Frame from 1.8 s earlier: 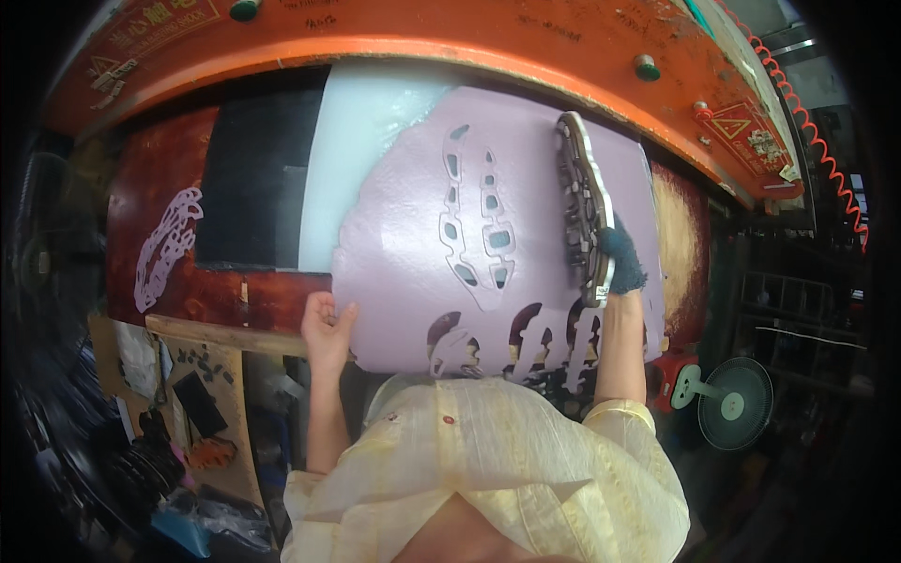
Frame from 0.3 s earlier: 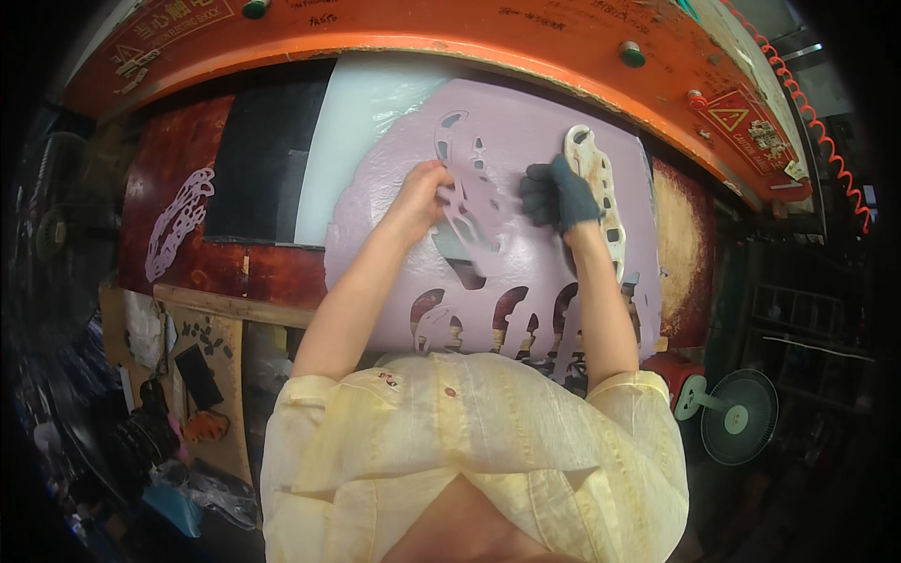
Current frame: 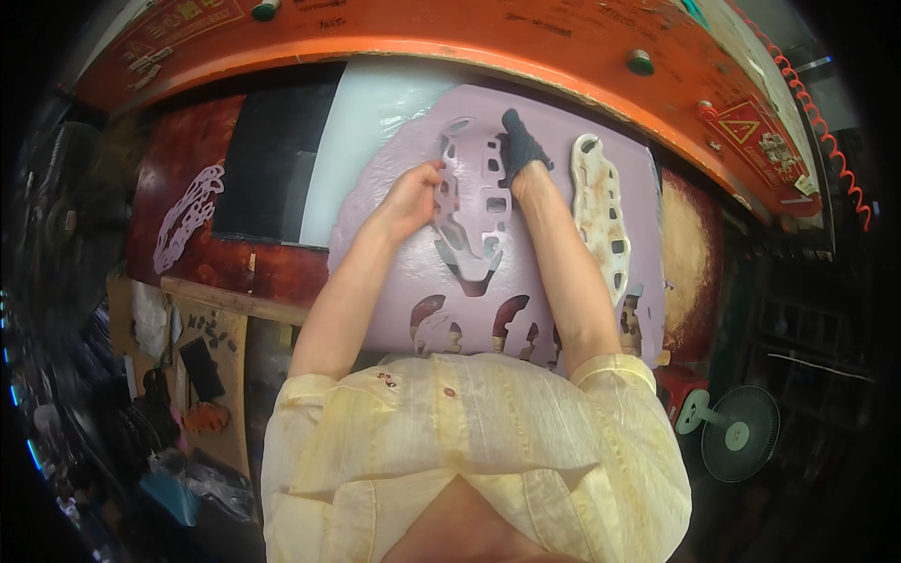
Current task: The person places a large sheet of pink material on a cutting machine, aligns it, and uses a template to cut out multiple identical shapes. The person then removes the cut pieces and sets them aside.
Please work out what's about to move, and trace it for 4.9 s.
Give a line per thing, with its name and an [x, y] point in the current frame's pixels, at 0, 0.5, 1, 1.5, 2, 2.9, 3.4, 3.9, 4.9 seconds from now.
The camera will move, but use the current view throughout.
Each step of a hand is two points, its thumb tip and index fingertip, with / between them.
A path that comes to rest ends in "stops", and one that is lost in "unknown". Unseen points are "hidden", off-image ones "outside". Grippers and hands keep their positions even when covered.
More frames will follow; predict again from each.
sole-shaped metal cutting die: [600, 217] [600, 217] [600, 217] [600, 217] [600, 217] [600, 217] [600, 217] [600, 217] [696, 272]
pink perforated cut-out piece: [472, 208] [454, 204] [588, 151] [181, 261] [183, 243] [191, 208] hidden hidden hidden
left hand: [441, 165]/[460, 158] [458, 137]/[465, 149] [514, 164]/[516, 157] [140, 196]/[145, 193] [151, 152]/[153, 159] [161, 233]/[162, 227] [170, 271]/[163, 264] [248, 272]/[245, 253] [331, 303]/[313, 283]
right hand: [490, 122]/[472, 141] [422, 300]/[408, 285] [515, 135]/[519, 133] [496, 116]/[505, 117] [482, 151]/[500, 138] [502, 149]/[521, 145] [500, 152]/[512, 151] [511, 184]/[562, 151] [724, 282]/[722, 256]

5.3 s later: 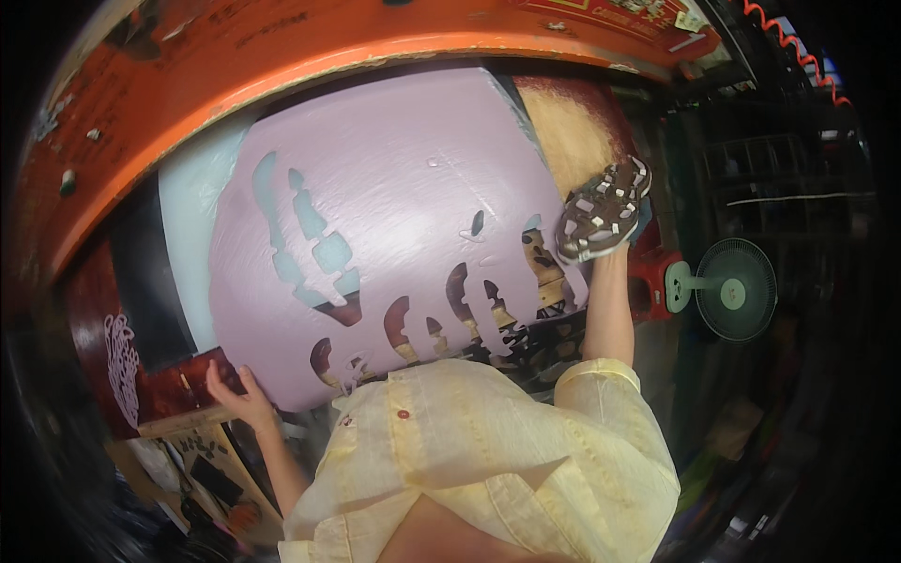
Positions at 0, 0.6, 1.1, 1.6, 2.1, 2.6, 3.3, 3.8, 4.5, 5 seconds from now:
sole-shaped metal cutting die: [602, 210] [602, 229] [593, 219] [634, 234] [596, 252] [611, 260] [615, 241] [617, 243] [613, 248] [620, 254]
teal-handled scissors: hidden hidden hidden hidden hidden hidden [660, 267] [686, 292] [642, 342] [635, 329]
left hand: [238, 367]/[218, 358] [497, 244]/[495, 202] [480, 245]/[534, 261] [513, 234]/[551, 230] [542, 215]/[556, 199] [579, 229]/[578, 209] [529, 259]/[558, 263] [545, 263]/[550, 283] [534, 262]/[559, 280] [540, 266]/[558, 284]
right hand: [640, 195]/[621, 178] [631, 228]/[614, 209] [618, 204]/[596, 183] [605, 244]/[601, 222] unknown

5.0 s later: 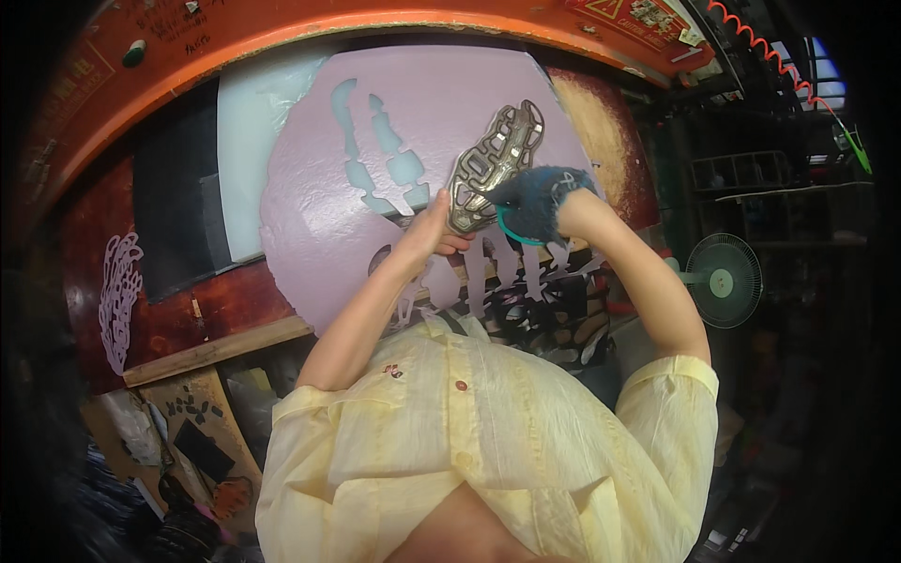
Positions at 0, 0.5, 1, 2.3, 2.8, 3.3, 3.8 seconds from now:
sole-shaped metal cutting die: [494, 166] [510, 148] [487, 147] [509, 146] [495, 149] [492, 154] [486, 152]
teal-handled scissors: [507, 220] [535, 188] [564, 199] [529, 203] [574, 177] [513, 155] [568, 146]
left hand: [440, 185]/[467, 215] [453, 153]/[478, 181] [429, 159]/[448, 180] [457, 166]/[467, 178] [434, 159]/[447, 175] [444, 163]/[454, 182] [428, 144]/[449, 162]
right hand: [510, 215]/[501, 208] [532, 186]/[525, 168] [560, 191]/[550, 176] [538, 193]/[527, 181] [573, 172]/[566, 158] [528, 149]/[516, 144] [560, 138]/[551, 128]

